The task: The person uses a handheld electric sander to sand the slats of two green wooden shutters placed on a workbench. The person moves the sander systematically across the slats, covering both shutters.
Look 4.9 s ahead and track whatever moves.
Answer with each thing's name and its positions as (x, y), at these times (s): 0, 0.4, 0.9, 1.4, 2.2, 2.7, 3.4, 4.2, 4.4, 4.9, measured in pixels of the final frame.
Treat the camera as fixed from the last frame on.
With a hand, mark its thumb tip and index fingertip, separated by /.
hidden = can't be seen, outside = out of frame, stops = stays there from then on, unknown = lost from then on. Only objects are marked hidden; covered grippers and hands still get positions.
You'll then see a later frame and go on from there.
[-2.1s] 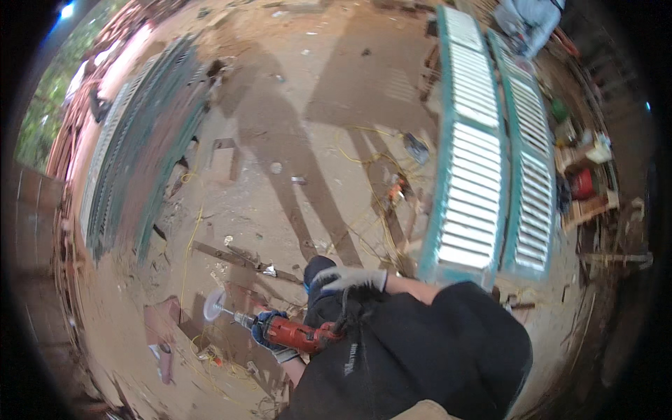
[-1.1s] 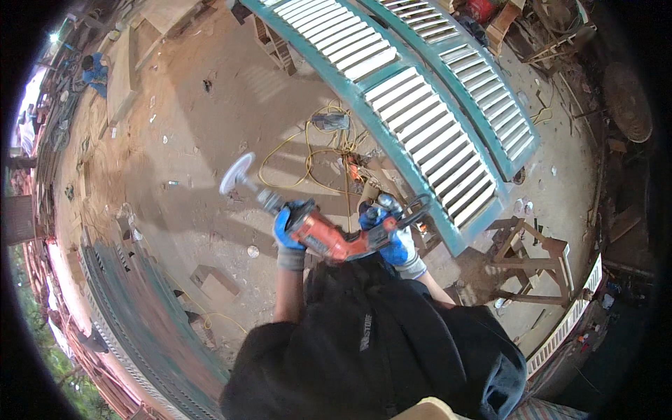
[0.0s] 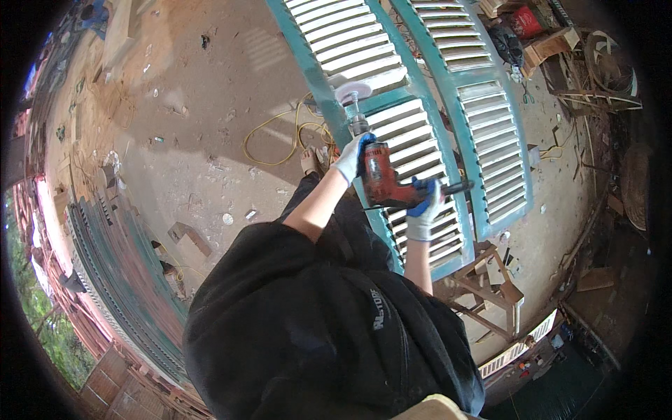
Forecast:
red electric drill with sanding disc: (379, 173) (401, 171) (436, 155) (428, 160) (422, 161) (442, 153) (423, 151) (397, 164) (409, 164) (391, 176)
left hand: (373, 134)/(380, 139) (392, 132)/(395, 139) (424, 119)/(431, 126) (416, 123)/(418, 128) (405, 124)/(407, 129) (430, 116)/(431, 121) (408, 112)/(409, 117) (378, 126)/(379, 130) (395, 125)/(394, 131) (385, 136)/(385, 142)
right hand: (435, 180)/(430, 185) (458, 172)/(452, 176) (487, 159)/(483, 159) (477, 163)/(472, 164) (471, 160)/(469, 162) (489, 156)/(486, 155) (477, 147)/(474, 148) (451, 156)/(449, 157) (460, 164)/(456, 167) (445, 181)/(441, 183)

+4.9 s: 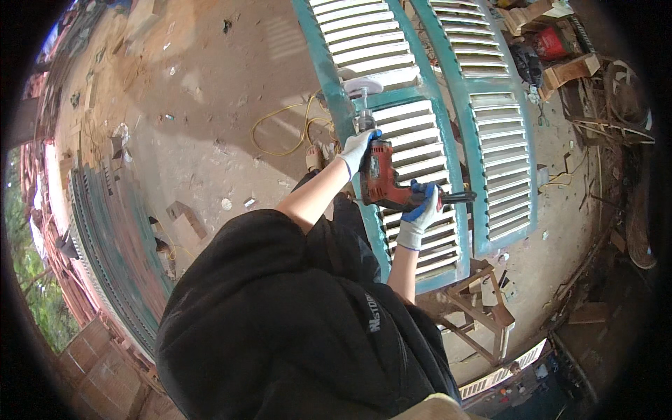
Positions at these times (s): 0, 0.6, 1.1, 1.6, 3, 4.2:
red electric drill with sanding disc: (378, 173) (377, 139) (373, 142) (431, 131) (385, 133) (410, 134)
left hand: (378, 131)/(378, 138) (370, 101)/(385, 109) (368, 103)/(378, 113) (411, 95)/(425, 103) (384, 98)/(390, 107) (399, 95)/(411, 104)
right hand: (435, 185)/(431, 187) (429, 144)/(426, 149) (424, 153)/(418, 158) (477, 129)/(482, 129) (438, 147)/(435, 150) (463, 136)/(462, 137)

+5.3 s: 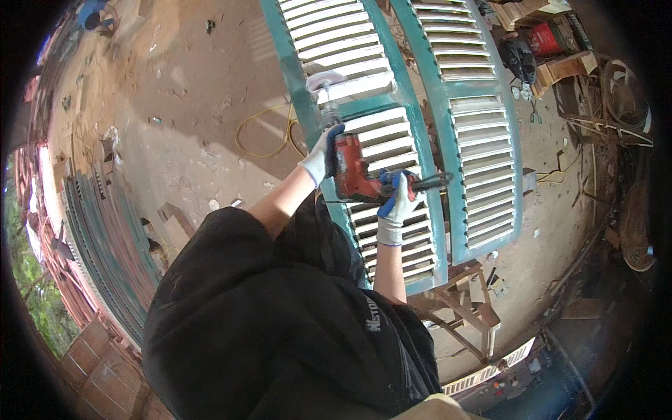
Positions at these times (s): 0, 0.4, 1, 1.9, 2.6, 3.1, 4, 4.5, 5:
red electric drill with sanding disc: (350, 167) (331, 169) (347, 157) (351, 135) (324, 146) (374, 133) (398, 123) (363, 125) (324, 149)
left hand: (345, 124)/(357, 134) (318, 131)/(331, 137) (344, 116)/(355, 126) (341, 95)/(351, 103) (327, 103)/(336, 111) (356, 96)/(371, 103) (387, 80)/(401, 90) (355, 83)/(367, 92) (309, 112)/(321, 117)
right hand: (402, 173)/(403, 174) (382, 165)/(392, 161) (402, 164)/(401, 164) (404, 139)/(406, 138) (370, 150)/(375, 150) (427, 122)/(429, 121) (451, 131)/(449, 133) (414, 130)/(417, 129) (372, 149)/(384, 148)

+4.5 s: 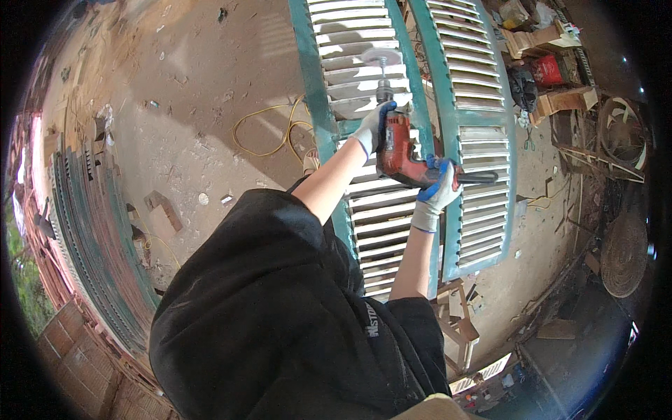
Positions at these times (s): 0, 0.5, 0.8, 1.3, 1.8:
red electric drill with sanding disc: (395, 148) (352, 165) (360, 166) (346, 165) (375, 159)
left hand: (391, 105)/(401, 116) (341, 125)/(352, 132) (353, 123)/(365, 132) (354, 121)/(362, 136) (373, 116)/(383, 127)
right hand: (444, 162)/(445, 161) (400, 172)/(409, 172) (412, 173)/(415, 172) (398, 182)/(398, 184) (424, 170)/(426, 170)

